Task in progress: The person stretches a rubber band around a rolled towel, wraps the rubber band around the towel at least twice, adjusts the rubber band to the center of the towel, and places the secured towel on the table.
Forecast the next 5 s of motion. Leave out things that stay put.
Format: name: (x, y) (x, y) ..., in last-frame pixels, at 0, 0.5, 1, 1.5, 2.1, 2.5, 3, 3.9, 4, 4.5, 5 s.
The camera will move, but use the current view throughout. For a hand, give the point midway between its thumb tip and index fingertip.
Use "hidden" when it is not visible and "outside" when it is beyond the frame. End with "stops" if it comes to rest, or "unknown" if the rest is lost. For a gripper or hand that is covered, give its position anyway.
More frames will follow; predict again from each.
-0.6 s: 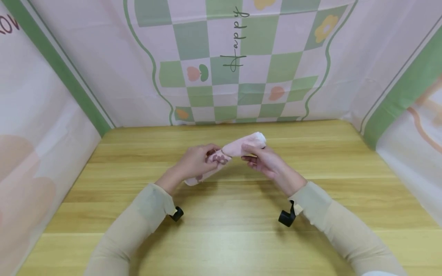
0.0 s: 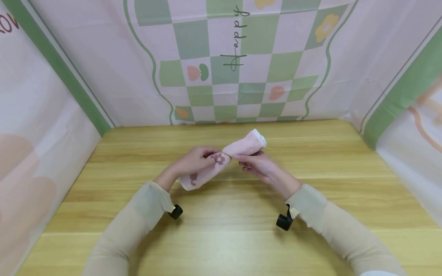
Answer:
right hand: (245, 155) (244, 152) (246, 153) (249, 149) stops

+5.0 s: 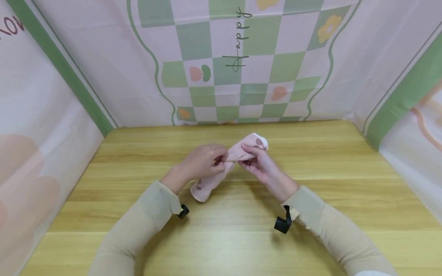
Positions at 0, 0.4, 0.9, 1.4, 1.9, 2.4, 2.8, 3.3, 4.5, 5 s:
rolled pink towel: (229, 163) (230, 162) (228, 161) (228, 158) (228, 158) (232, 156) stops
tan rubber band: (229, 162) (230, 162) (228, 159) (228, 157) (229, 157) (232, 156) (234, 157) (234, 155) stops
left hand: (232, 163) (231, 164) (237, 162) (232, 160) (233, 160) (236, 156) (238, 153) (240, 155) (235, 158) (221, 167)
right hand: (252, 147) (253, 147) (252, 149) (251, 148) (245, 155) (250, 150) (250, 150) (250, 149) stops

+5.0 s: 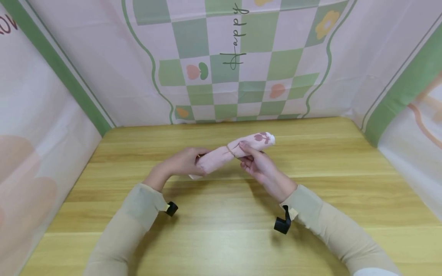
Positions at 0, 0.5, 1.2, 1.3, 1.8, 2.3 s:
rolled pink towel: (231, 153) (229, 152) (226, 152) (225, 154) (227, 158) (227, 165)
tan rubber band: (231, 152) (229, 152) (226, 152) (226, 154) (228, 158) (229, 165)
left hand: (219, 166) (212, 158) (208, 157) (207, 158) (209, 159) (208, 165)
right hand: (251, 145) (254, 146) (263, 144) (264, 146) (263, 150) (262, 157)

